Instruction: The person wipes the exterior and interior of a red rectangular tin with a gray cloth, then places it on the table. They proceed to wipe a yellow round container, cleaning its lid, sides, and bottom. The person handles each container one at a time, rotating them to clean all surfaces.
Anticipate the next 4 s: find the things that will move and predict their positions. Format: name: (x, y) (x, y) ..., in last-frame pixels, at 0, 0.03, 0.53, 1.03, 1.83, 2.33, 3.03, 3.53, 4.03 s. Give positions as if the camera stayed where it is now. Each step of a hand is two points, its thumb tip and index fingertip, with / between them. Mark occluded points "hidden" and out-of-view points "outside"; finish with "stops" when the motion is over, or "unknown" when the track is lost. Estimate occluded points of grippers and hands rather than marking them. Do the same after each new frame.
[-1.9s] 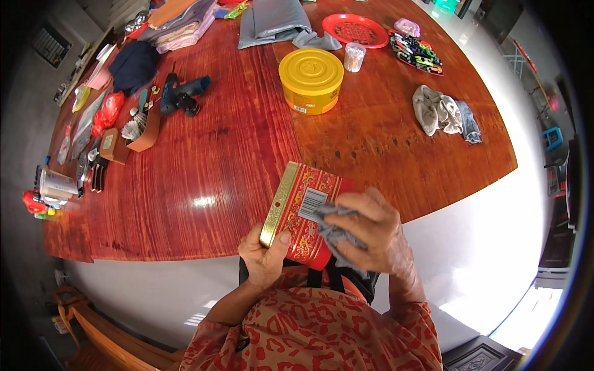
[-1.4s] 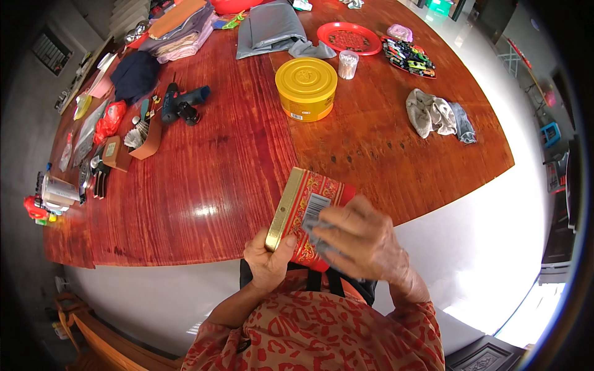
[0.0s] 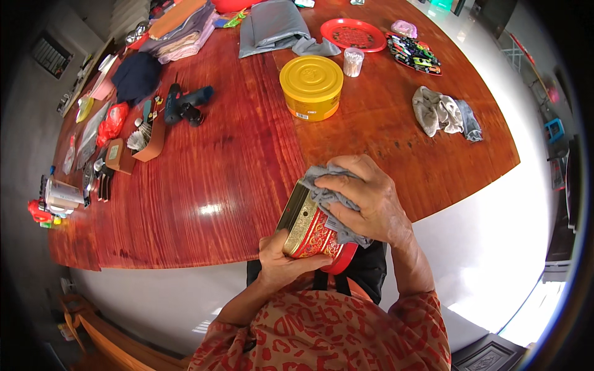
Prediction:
red rectangular tin: (317, 227) (318, 227) (313, 210) (308, 216) (298, 214) (293, 213) (284, 198) (296, 192) (292, 163)
gray wiping cloth: (332, 199) (334, 197) (318, 206) (368, 195) (358, 203) (350, 192) (371, 204) (302, 200) (336, 227)
left hand: (330, 260)/(312, 234) (329, 259)/(311, 233) (303, 227)/(295, 229) (279, 223)/(275, 229) (238, 190)/(253, 186) (232, 191)/(256, 185) (216, 185)/(237, 175) (233, 182)/(250, 172) (234, 172)/(258, 159)
right hand: (331, 201)/(324, 182) (332, 198)/(326, 178) (313, 225)/(318, 201) (362, 178)/(355, 157) (353, 204)/(353, 175) (344, 194)/(339, 159) (365, 209)/(372, 177) (306, 221)/(301, 190) (329, 238)/(325, 211)

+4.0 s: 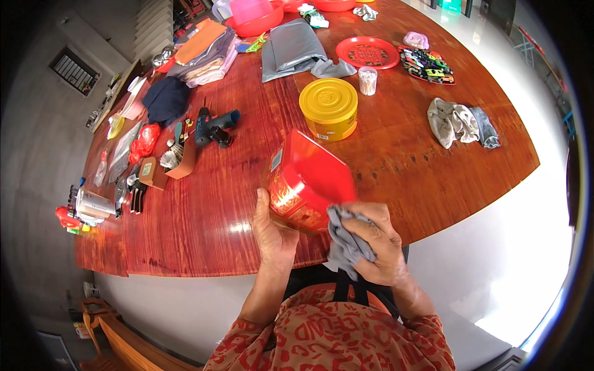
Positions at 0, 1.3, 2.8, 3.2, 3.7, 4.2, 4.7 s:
red rectangular tin: (310, 182) (323, 198) (322, 189) (322, 190) (326, 189) (335, 186) (328, 181)
gray wiping cloth: (347, 239) (382, 190) hidden (331, 255) (337, 236) (335, 243) (329, 243)
left hand: (256, 190)/(279, 179) (313, 253)/(260, 199) (308, 228)/(275, 188) (304, 227)/(273, 185) (303, 193)/(287, 165) (312, 181)/(296, 158) (315, 197)/(277, 163)
right hand: (341, 250)/(335, 224) (376, 188)/(383, 171) (340, 221)/(339, 201) (322, 235)/(315, 220) (343, 250)/(334, 238) (340, 252)/(326, 238) (330, 253)/(318, 242)

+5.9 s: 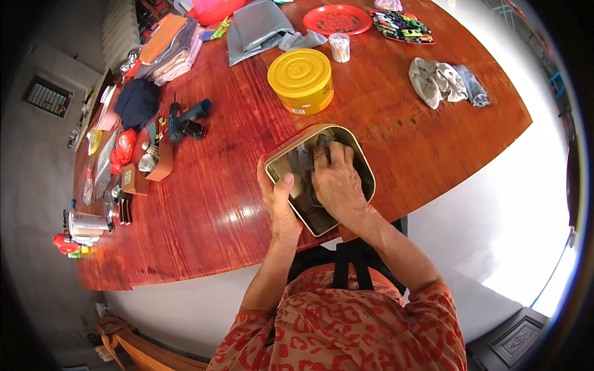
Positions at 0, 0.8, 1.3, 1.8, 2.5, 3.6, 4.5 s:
red rectangular tin: (318, 178) (313, 179) (320, 186) stops
gray wiping cloth: (311, 167) (298, 174) (288, 188) (304, 196) (294, 197) (290, 202) (298, 216)
left hand: (285, 175)/(268, 153) (271, 181)/(279, 160) (284, 199)/(265, 164) (274, 199)/(260, 165) (282, 204)/(260, 165) (255, 201)/(269, 172) (261, 189)/(279, 172)
right hand: (318, 168)/(319, 149) (303, 170)/(311, 142) (293, 196)/(284, 166) (311, 197)/(301, 175) (306, 211)/(297, 195) (281, 202)/(276, 182) (288, 211)/(289, 195)

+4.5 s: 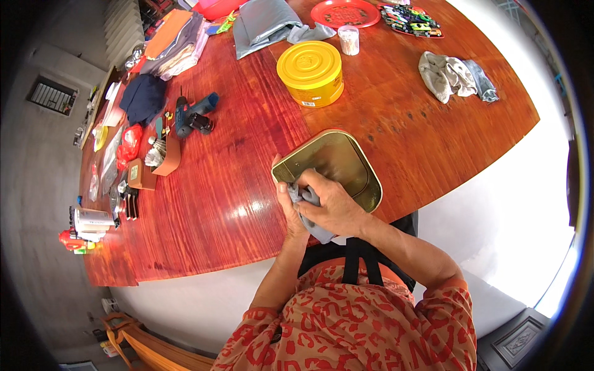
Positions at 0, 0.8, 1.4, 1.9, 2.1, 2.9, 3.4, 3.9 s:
red rectangular tin: (328, 182) (336, 185) (339, 175) (344, 178) (342, 178) (345, 185) (342, 188) (340, 188)
gray wiping cloth: (309, 210) (325, 215) (358, 137) (354, 171) (336, 142) (338, 201) (328, 163) (319, 190)
left hand: (271, 182)/(289, 165) (303, 186)/(278, 147) (326, 156)/(299, 129) (331, 161)/(301, 128) (328, 160)/(300, 128) (326, 169)/(300, 134) (319, 174)/(294, 138) (317, 177)/(292, 140)
right hand: (299, 205)/(300, 189) (311, 206)/(310, 192) (355, 168)/(353, 155) (357, 197)/(353, 191) (346, 174)/(339, 162) (345, 208)/(342, 200) (340, 171)/(342, 141) (333, 203)/(312, 188)

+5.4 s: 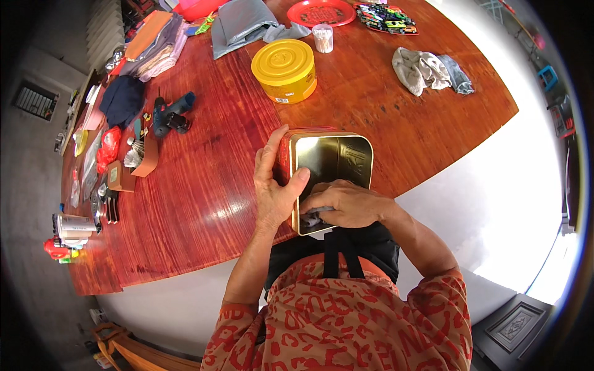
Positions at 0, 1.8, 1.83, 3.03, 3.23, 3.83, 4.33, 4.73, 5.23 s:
red rectangular tin: (326, 180) (334, 162) (335, 162) (322, 177) (320, 182) (311, 192) (310, 189) (307, 188) (316, 191)
gray wiping cloth: (314, 217) (370, 173) (370, 167) (364, 150) (356, 156) (310, 156) (345, 150) (364, 137) (315, 142)
left hand: (308, 171)/(283, 129) (335, 150)/(300, 111) (335, 150)/(301, 111) (320, 179)/(280, 139) (305, 202)/(266, 157) (291, 187)/(280, 134) (286, 188)/(268, 143) (280, 184)/(266, 143) (294, 185)/(277, 142)
right hand: (322, 217)/(302, 214) (372, 178)/(370, 164) (373, 172)/(372, 159) (360, 147)/(368, 132) (353, 159)/(355, 146) (317, 156)/(316, 144) (344, 151)/(342, 138) (366, 130)/(356, 112) (311, 163)/(291, 139)

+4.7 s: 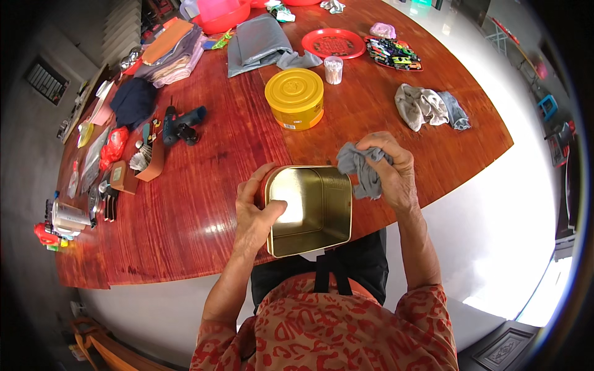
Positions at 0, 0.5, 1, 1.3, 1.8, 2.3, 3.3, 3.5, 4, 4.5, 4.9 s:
red rectangular tin: (306, 211) (314, 214) (317, 214) (312, 214) (300, 198) (299, 197) (298, 197) (292, 192) (301, 201) (296, 193) (292, 188)
gray wiping cloth: (362, 168) (318, 169) (345, 173) (308, 176) (342, 184) (350, 176) (338, 181) (341, 203) (339, 176) (340, 190) (342, 187)
left hand: (282, 205)/(273, 165) (295, 207)/(283, 166) (300, 217)/(285, 169) (297, 216)/(284, 167) (293, 212)/(265, 162) (282, 205)/(258, 160) (287, 211)/(258, 166) (282, 207)/(251, 164) (293, 214)/(266, 167) (296, 215)/(265, 171) (297, 216)/(243, 174)
right hand: (364, 162)/(357, 145) (313, 188)/(297, 165) (341, 186)/(335, 163) (315, 186)/(303, 165) (335, 171)/(349, 161) (349, 187)/(346, 167) (339, 178)/(344, 155) (341, 196)/(341, 180) (338, 172)/(347, 158) (340, 187)/(347, 173) (345, 186)/(348, 168)

